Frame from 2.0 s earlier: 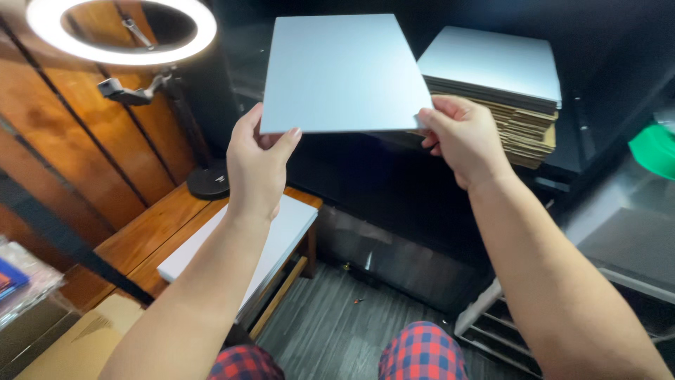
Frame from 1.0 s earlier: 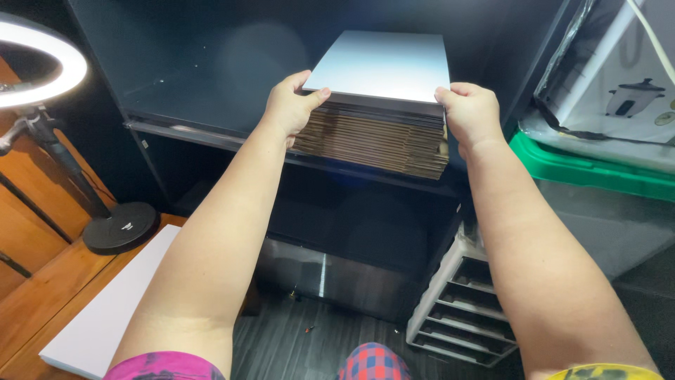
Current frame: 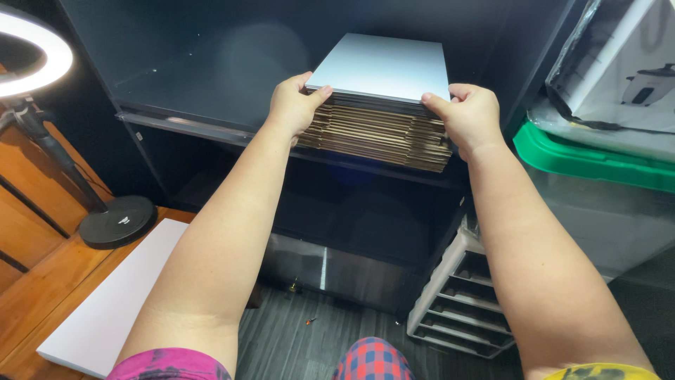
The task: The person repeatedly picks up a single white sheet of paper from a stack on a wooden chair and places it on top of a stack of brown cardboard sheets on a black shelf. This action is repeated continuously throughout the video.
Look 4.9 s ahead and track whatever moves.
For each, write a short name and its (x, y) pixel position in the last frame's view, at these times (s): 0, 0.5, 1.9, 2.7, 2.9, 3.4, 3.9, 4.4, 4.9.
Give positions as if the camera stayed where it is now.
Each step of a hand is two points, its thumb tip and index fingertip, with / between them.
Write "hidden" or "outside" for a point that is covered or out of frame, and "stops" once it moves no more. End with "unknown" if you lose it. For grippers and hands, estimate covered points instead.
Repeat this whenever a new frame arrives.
left hand: (335, 88)/(314, 76) (325, 88)/(312, 76) (323, 87)/(315, 78) (270, 218)/(266, 200) (210, 290)/(202, 276) (158, 357)/(140, 345) (165, 359)/(139, 346) stops
right hand: (426, 101)/(450, 96) (425, 102)/(453, 93) (433, 103)/(455, 94) (388, 176)/(392, 164) (322, 231)/(321, 226) (235, 308)/(233, 306) (192, 348)/(183, 320) (188, 373)/(171, 335) (185, 379)/(168, 335)

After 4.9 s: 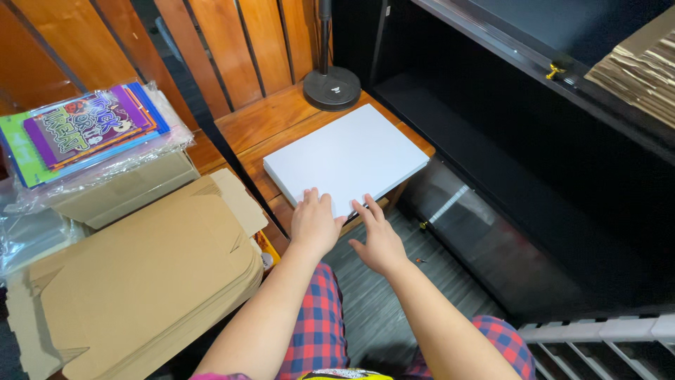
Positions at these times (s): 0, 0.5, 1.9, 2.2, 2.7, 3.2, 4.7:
left hand: (344, 219)/(326, 198) (293, 158)/(284, 153) (304, 192)/(280, 185) (310, 202)/(283, 192) (317, 212)/(298, 206) (316, 212)/(294, 195) (313, 205)/(291, 191)
right hand: (352, 244)/(354, 204) (346, 229)/(366, 212) (375, 220)/(389, 202) (384, 215)/(393, 199) (396, 209)/(401, 197) (394, 209)/(403, 194) (397, 204)/(404, 192)

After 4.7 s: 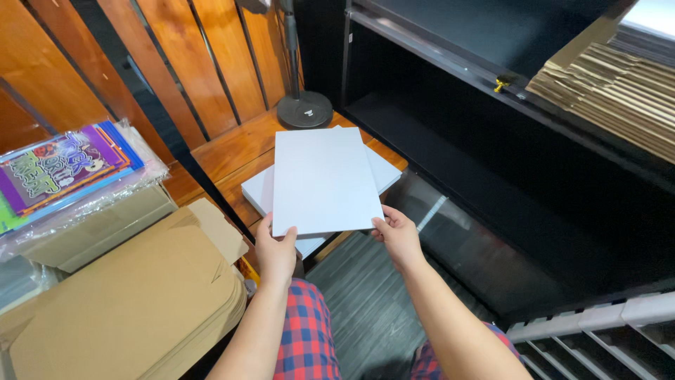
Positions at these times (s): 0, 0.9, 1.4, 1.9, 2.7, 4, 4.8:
white paper sheet: (323, 178) (480, 26) outside outside outside outside outside
left hand: (292, 228)/(269, 216) (389, 100)/(360, 62) (631, 12)/outside outside (656, 26)/(638, 3) (647, 21)/(638, 14) (511, 102)/(505, 85)
right hand: (375, 219)/(381, 207) (601, 93)/(594, 74) outside outside outside outside outside

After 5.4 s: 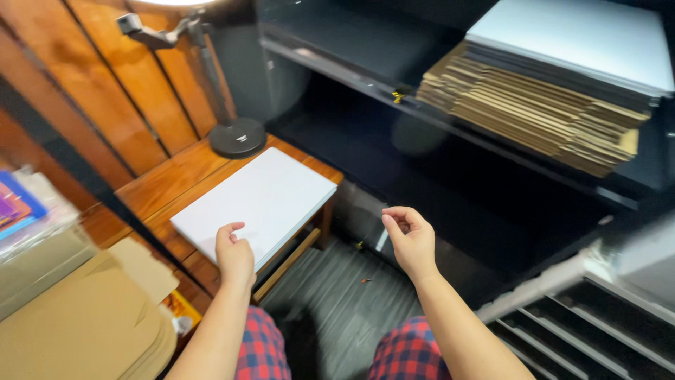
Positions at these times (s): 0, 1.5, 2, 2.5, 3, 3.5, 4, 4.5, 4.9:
white paper sheet: (258, 204) (258, 204) (258, 204) (258, 204) (252, 200) (253, 201) (249, 201) stops
left hand: (241, 245)/(242, 225) outside/(339, 359) outside/(334, 359) (235, 215)/(233, 198) (205, 214)/(188, 202) (201, 213)/(187, 208) (196, 227)/(182, 220) (212, 242)/(198, 236) (225, 249)/(199, 246)
right hand: (385, 217)/(385, 209) (314, 328)/(333, 329) (306, 332)/(309, 327) (294, 260)/(296, 249) (263, 256)/(282, 240) (255, 262)/(278, 244) (264, 263)/(288, 237) (294, 247)/(304, 223) (310, 233)/(313, 216)

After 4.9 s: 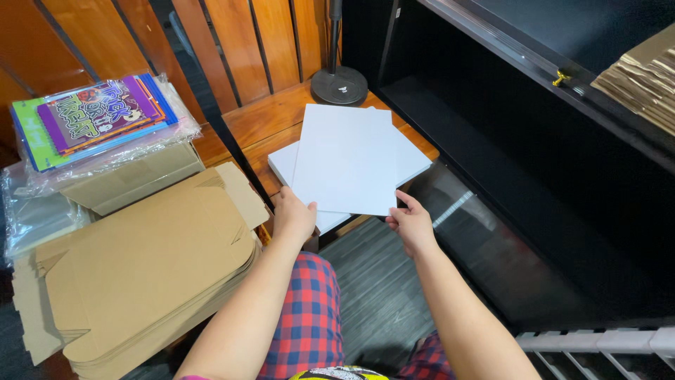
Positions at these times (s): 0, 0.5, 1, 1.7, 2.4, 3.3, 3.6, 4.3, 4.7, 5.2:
white paper sheet: (346, 157) (345, 156) (346, 157) (348, 157) (441, 51) outside outside outside outside outside
left hand: (312, 205)/(288, 194) (311, 205)/(288, 189) (310, 204)/(292, 188) (311, 203)/(291, 191) (392, 126)/(345, 86) outside outside outside outside outside
right hand: (393, 209)/(400, 193) (391, 204)/(405, 190) (389, 205)/(399, 191) (392, 203)/(402, 190) (539, 119)/(554, 94) outside outside outside outside outside

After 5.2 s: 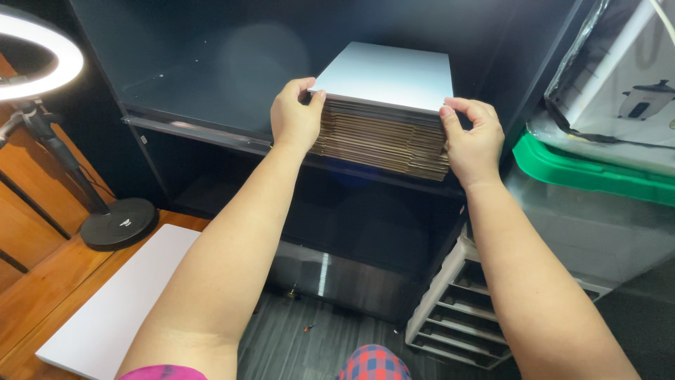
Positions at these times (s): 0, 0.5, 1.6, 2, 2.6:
left hand: (322, 92)/(313, 82) (325, 93)/(315, 82) (289, 173)/(275, 158) (193, 315)/(182, 306) (156, 365)/(133, 351)
right hand: (444, 106)/(449, 98) (446, 104)/(448, 98) (448, 151)/(453, 144) (344, 237)/(343, 230) (211, 325)/(205, 313)

